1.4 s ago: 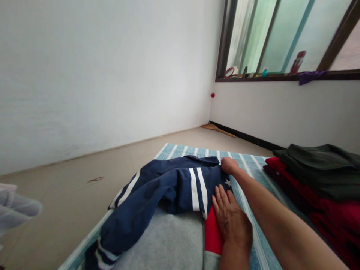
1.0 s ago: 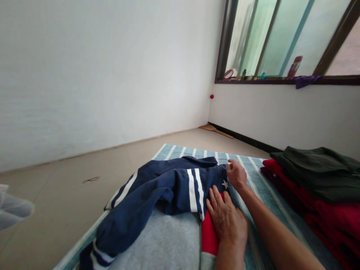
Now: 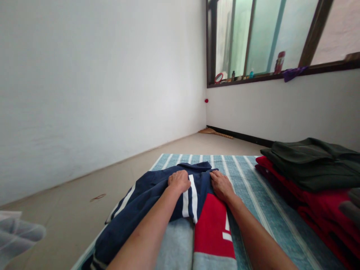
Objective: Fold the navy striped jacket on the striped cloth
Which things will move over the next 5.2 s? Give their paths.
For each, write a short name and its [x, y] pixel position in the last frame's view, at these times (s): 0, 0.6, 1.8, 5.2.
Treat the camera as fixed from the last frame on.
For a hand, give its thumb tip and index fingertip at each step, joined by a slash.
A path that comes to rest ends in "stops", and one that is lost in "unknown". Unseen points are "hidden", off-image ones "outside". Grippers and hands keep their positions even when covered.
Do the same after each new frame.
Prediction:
navy, grey and red striped jacket: [172, 219] [175, 219] [163, 245] [171, 246]
left hand: [186, 181]/[186, 180] [180, 176]/[182, 176] [111, 237]/[95, 257] unknown
right hand: [211, 179]/[208, 176] [211, 180]/[208, 174] [196, 189]/[201, 178] [194, 178]/[196, 177]

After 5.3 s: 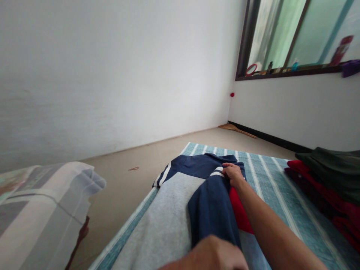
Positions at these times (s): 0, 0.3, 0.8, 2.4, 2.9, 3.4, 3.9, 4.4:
navy, grey and red striped jacket: [197, 211] [198, 211] [198, 213] [200, 226] [198, 229] [197, 239] [194, 257] [193, 247]
left hand: [234, 250]/[235, 248] [195, 203]/[201, 195] [222, 187]/[219, 176] [237, 190]/[229, 178] [236, 190]/[229, 178] [239, 204]/[229, 189] [238, 224]/[229, 203] [193, 211]/[192, 221]

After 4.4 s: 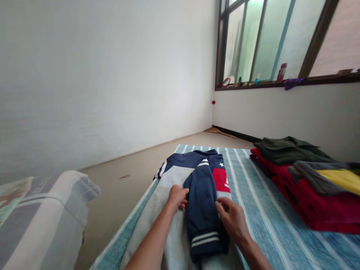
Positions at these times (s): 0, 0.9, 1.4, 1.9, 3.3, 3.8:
left hand: [187, 189]/[187, 195] [188, 193]/[186, 197] [188, 193]/[186, 196] [189, 192]/[187, 196] [190, 193]/[186, 196] [184, 197]/[183, 198]
right hand: [216, 201]/[213, 204] [217, 200]/[216, 202] [223, 199]/[220, 204] [217, 196]/[220, 205] [207, 236]/[195, 228] [193, 243]/[187, 233]

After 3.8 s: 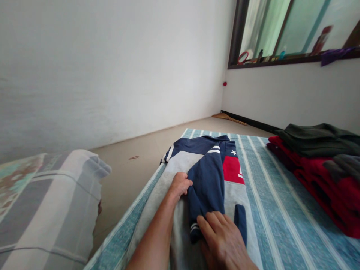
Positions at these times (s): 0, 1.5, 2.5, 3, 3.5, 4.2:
navy, grey and red striped jacket: [196, 195] [195, 191] [194, 186] [197, 196] stops
left hand: [191, 184]/[191, 185] [215, 186]/[209, 174] [224, 169]/[218, 161] [215, 189]/[212, 178] [212, 200]/[209, 185] [207, 217]/[208, 203]
right hand: [202, 234]/[196, 224] [190, 251]/[198, 230] [191, 227]/[190, 224] [194, 259]/[197, 241] [211, 222]/[206, 218] [211, 223]/[210, 223]

